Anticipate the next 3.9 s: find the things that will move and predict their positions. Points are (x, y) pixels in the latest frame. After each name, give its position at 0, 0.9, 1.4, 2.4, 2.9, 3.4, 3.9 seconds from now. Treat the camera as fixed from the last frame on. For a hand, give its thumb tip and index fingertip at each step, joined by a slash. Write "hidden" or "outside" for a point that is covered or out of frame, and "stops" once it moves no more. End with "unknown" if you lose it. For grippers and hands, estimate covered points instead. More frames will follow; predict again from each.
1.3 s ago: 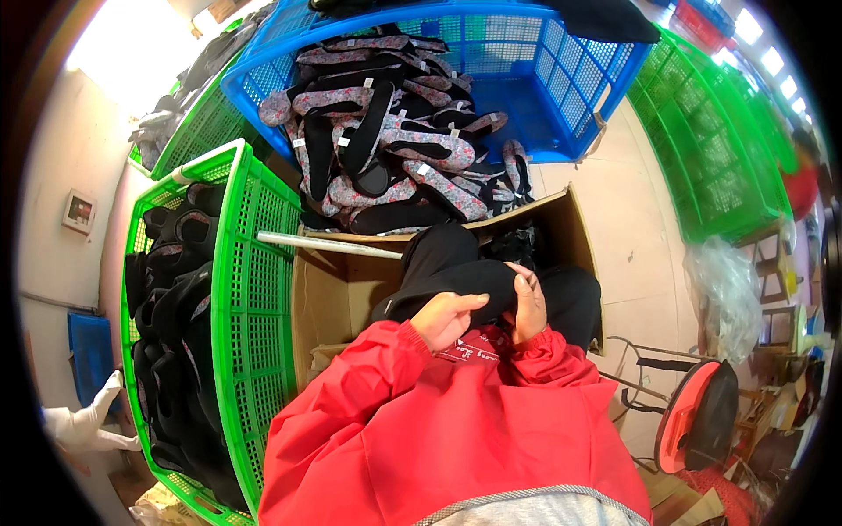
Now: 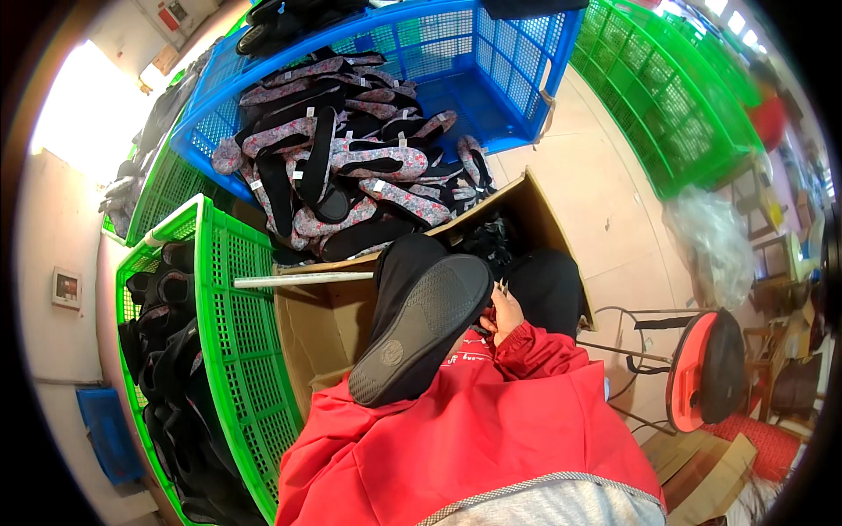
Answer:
black slip-on shoe: (421, 329) (430, 268) (477, 256) (470, 263) (456, 262) (440, 288) (433, 312)
right hand: (494, 285)/(482, 280) (456, 313)/(437, 294) (502, 278)/(474, 278) (494, 281)/(471, 288) (490, 285)/(465, 292) (486, 292)/(450, 301) (475, 305)/(443, 325)

